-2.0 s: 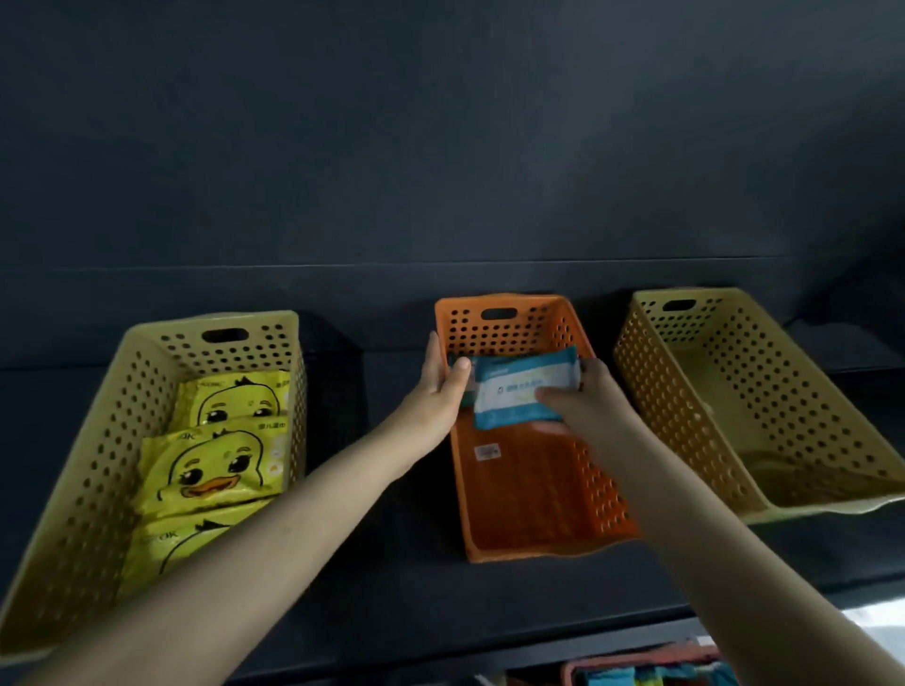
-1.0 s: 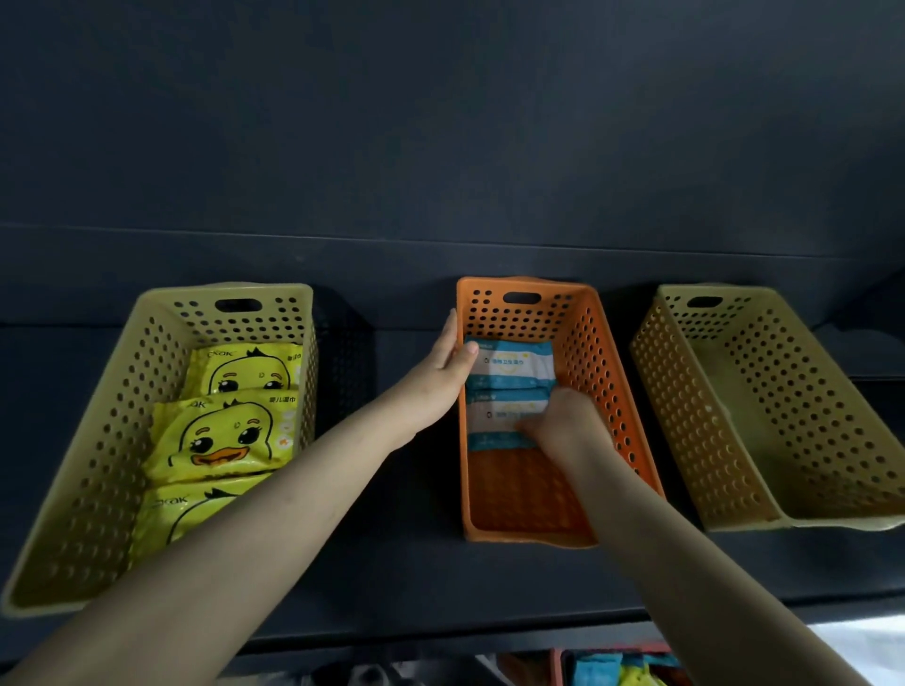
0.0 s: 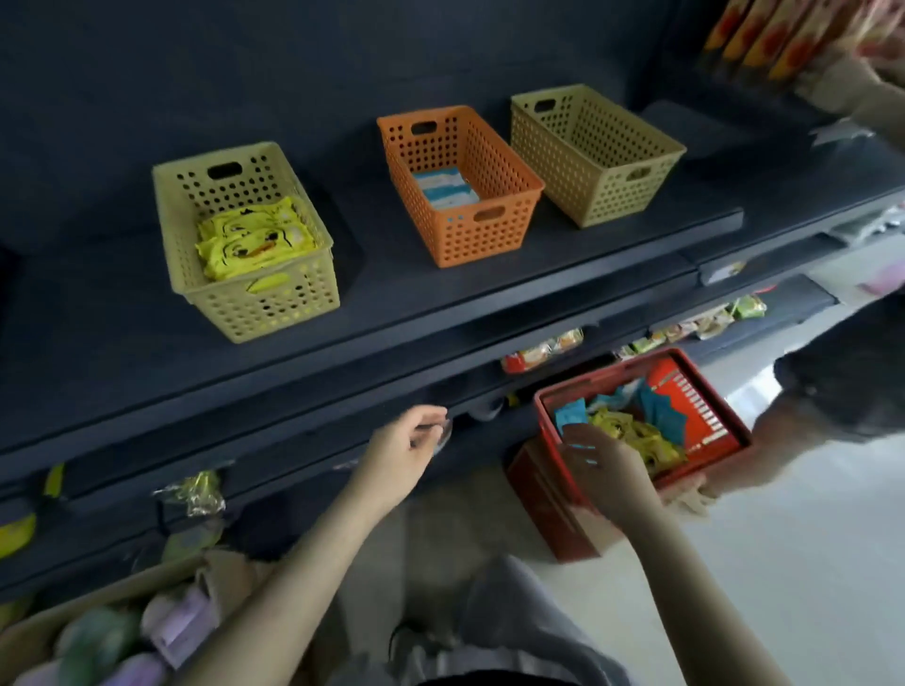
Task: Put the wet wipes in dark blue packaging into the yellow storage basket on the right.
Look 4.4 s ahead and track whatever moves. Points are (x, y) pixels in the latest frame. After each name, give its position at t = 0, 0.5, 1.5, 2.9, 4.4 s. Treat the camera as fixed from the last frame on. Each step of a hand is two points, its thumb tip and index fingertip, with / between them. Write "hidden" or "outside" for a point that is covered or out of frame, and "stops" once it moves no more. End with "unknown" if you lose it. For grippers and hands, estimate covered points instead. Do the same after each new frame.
blue and white wet wipes pack: hidden (641, 451) (611, 453) (664, 375) (108, 150)
yellow duck wet wipes pack: hidden (688, 437) (645, 452) (727, 377) (291, 156)
left hand: (438, 430)/(450, 416) (552, 455)/(557, 448) (601, 450)/(576, 445) (627, 380)/(622, 371) (99, 189)/(51, 185)
right hand: (563, 454)/(558, 439) (710, 471)/(697, 473) (655, 442)/(658, 439) (756, 366)/(737, 363) (295, 121)/(294, 135)

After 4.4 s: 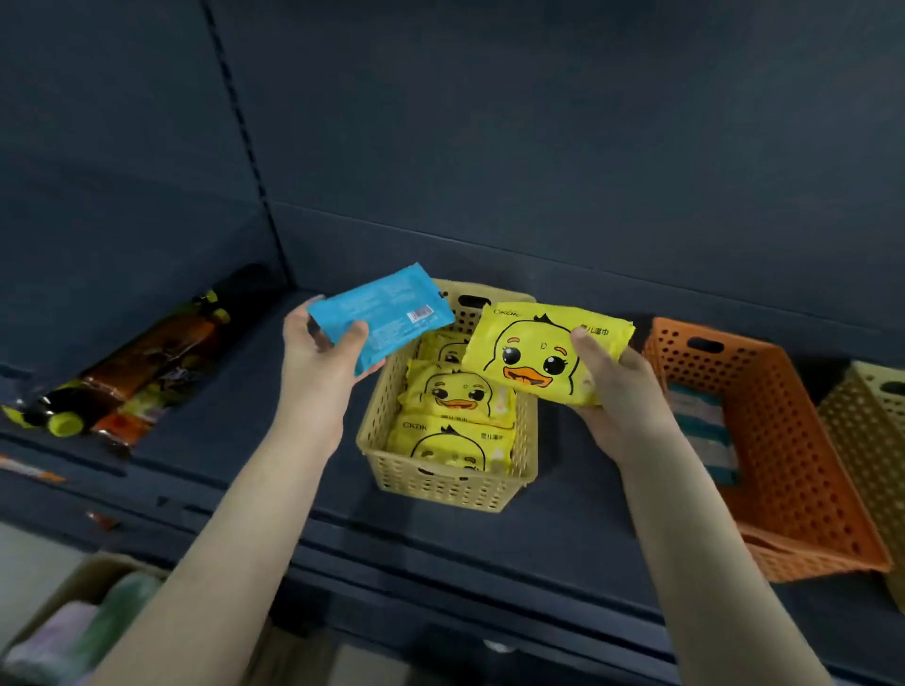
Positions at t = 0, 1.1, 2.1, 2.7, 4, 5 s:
blue and white wet wipes pack: (382, 314) (417, 266) (426, 252) (737, 380) (696, 505) (722, 505)
yellow duck wet wipes pack: (546, 352) (463, 339) stops
left hand: (358, 319)/(329, 296) (404, 277)/(385, 264) (401, 241)/(403, 238) (654, 341)/(671, 323) (685, 397)/(664, 343) (644, 398)/(642, 359)
right hand: (573, 330)/(562, 337) (451, 338)/(461, 320) (523, 277)/(503, 286) (753, 372)/(746, 368) (703, 493)/(704, 471) (769, 471)/(771, 434)

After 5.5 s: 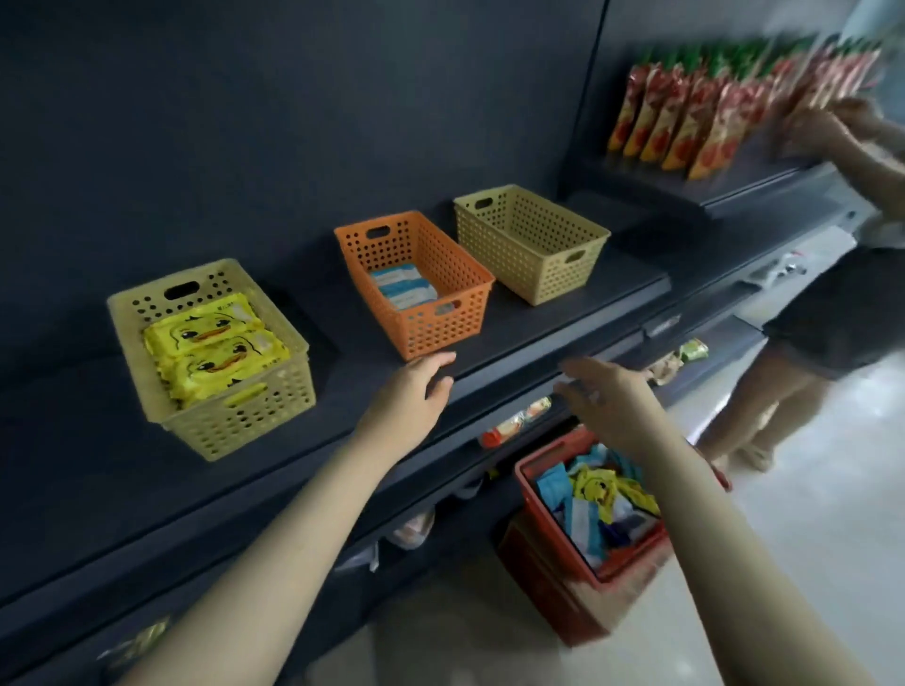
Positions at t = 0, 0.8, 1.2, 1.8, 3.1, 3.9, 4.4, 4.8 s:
blue and white wet wipes pack: (581, 525) (581, 525) (581, 525) (581, 521) (639, 462) (377, 430) (203, 310) (58, 321)
yellow duck wet wipes pack: (595, 489) (595, 489) (595, 489) (595, 491) (621, 406) (386, 356) (229, 241) (234, 290)
left hand: (449, 375)/(454, 349) (596, 510)/(586, 505) (575, 505)/(567, 505) (578, 507)/(564, 508) (571, 389)/(568, 397) (254, 356)/(302, 355) (81, 217)/(144, 252) (16, 292)/(28, 301)
right hand: (558, 388)/(557, 364) (697, 497)/(688, 500) (624, 471)/(626, 473) (594, 469)/(599, 478) (618, 350)/(588, 381) (414, 285)/(393, 327) (238, 201)/(240, 231) (238, 271)/(245, 271)

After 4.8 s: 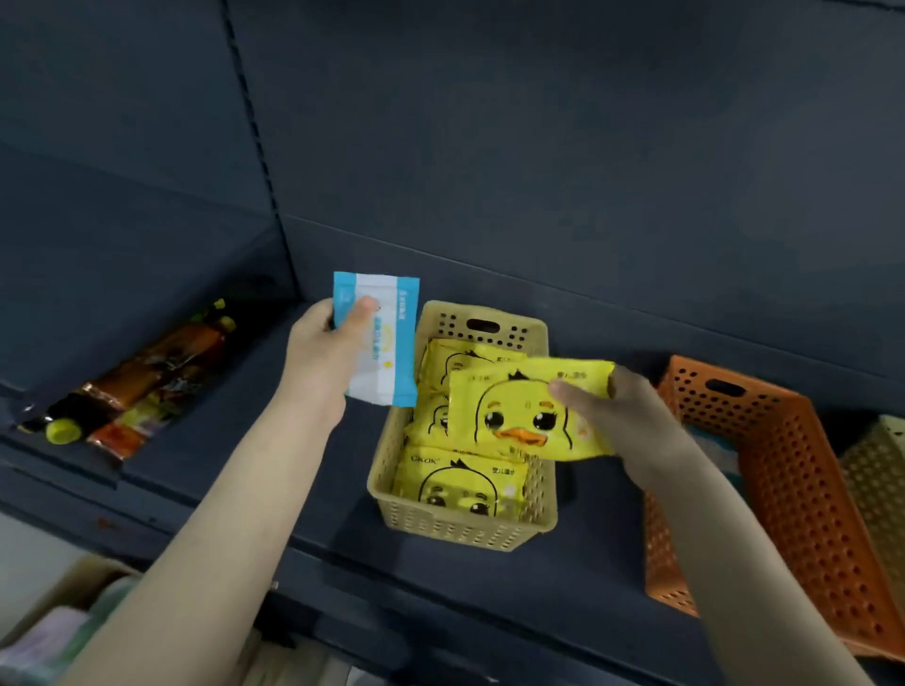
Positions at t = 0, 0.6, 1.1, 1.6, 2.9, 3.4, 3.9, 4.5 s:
blue and white wet wipes pack: (376, 339) (432, 333) (441, 341) (434, 336) (703, 433) (692, 437) (705, 447) (705, 447)
yellow duck wet wipes pack: (530, 409) (457, 483) (457, 484) (463, 473) stops
left hand: (369, 295)/(372, 302) (431, 299)/(436, 308) (440, 305)/(433, 321) (420, 288)/(431, 309) (681, 418)/(676, 388) (680, 418)/(676, 389) (671, 398)/(661, 371) outside
right hand: (548, 383)/(553, 379) (467, 472)/(463, 438) (464, 461)/(460, 444) (483, 400)/(495, 403) (722, 415)/(713, 400) (698, 434)/(702, 414) (759, 412)/(762, 389) outside

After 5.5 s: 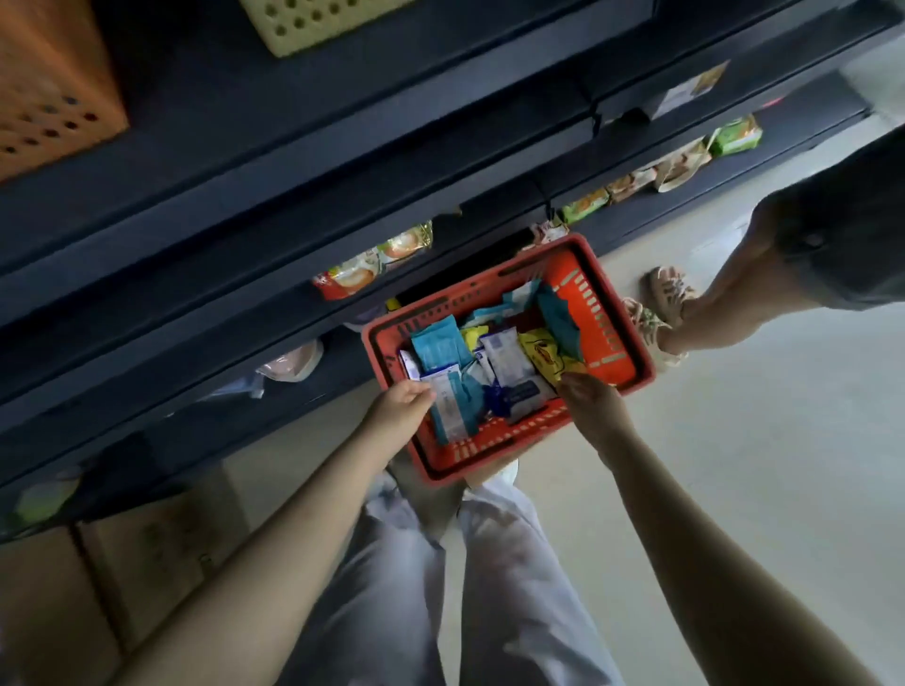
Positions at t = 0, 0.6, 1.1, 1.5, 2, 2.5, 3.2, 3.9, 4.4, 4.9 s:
blue and white wet wipes pack: (452, 405) (464, 404) (465, 399) (464, 395) (468, 364) (313, 365) hidden outside outside outside
yellow duck wet wipes pack: (549, 355) (540, 346) (539, 363) (522, 364) (549, 321) (431, 342) outside outside outside outside
left hand: (434, 390)/(435, 390) (459, 387)/(435, 388) (453, 378)/(447, 383) (451, 373)/(451, 374) (449, 330)/(451, 335) (236, 272)/(279, 294) unknown
right hand: (561, 390)/(556, 391) (531, 360)/(538, 349) (534, 348)/(548, 339) (527, 355)/(535, 360) (564, 307)/(553, 301) (416, 315)/(414, 301) unknown

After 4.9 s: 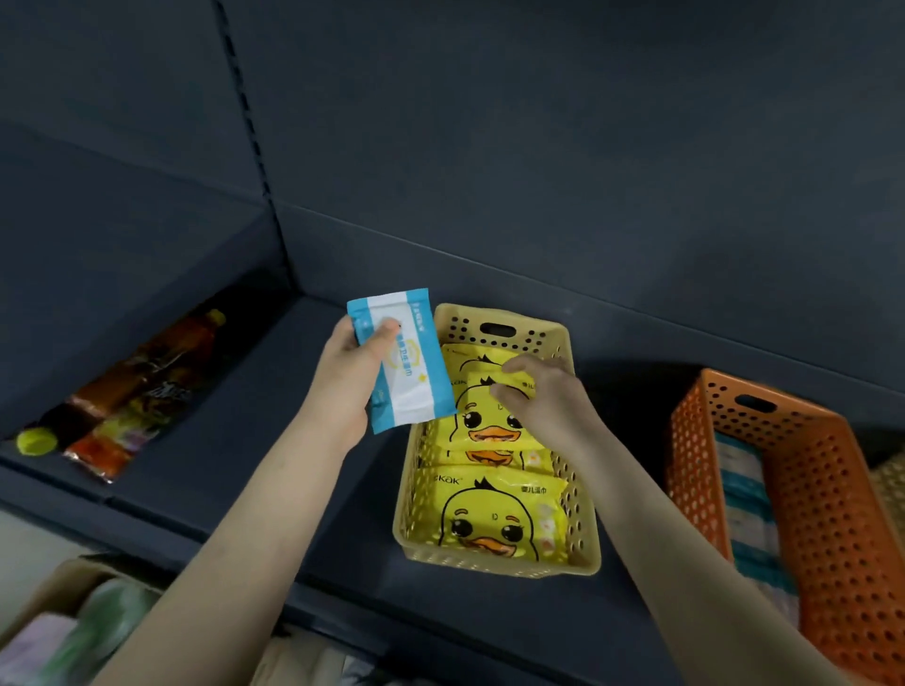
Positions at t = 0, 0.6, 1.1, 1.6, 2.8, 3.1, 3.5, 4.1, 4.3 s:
blue and white wet wipes pack: (402, 359) (403, 354) (408, 358) (419, 348) (729, 515) (717, 520) (705, 513) (756, 552) (756, 552)
yellow duck wet wipes pack: (488, 417) (466, 434) (461, 447) (484, 438) stops
left hand: (394, 320)/(393, 317) (396, 315)/(397, 312) (402, 323)/(402, 318) (390, 295)/(405, 299) (721, 472)/(726, 434) (720, 475)/(720, 433) (719, 475)/(715, 434) (672, 513)/(698, 499) outside
right hand: (494, 382)/(502, 365) (465, 419)/(460, 385) (456, 436)/(455, 394) (512, 360)/(490, 366) (766, 503)/(762, 485) (754, 493)/(762, 479) (738, 509)/(743, 487) (864, 623)/(871, 576) outside

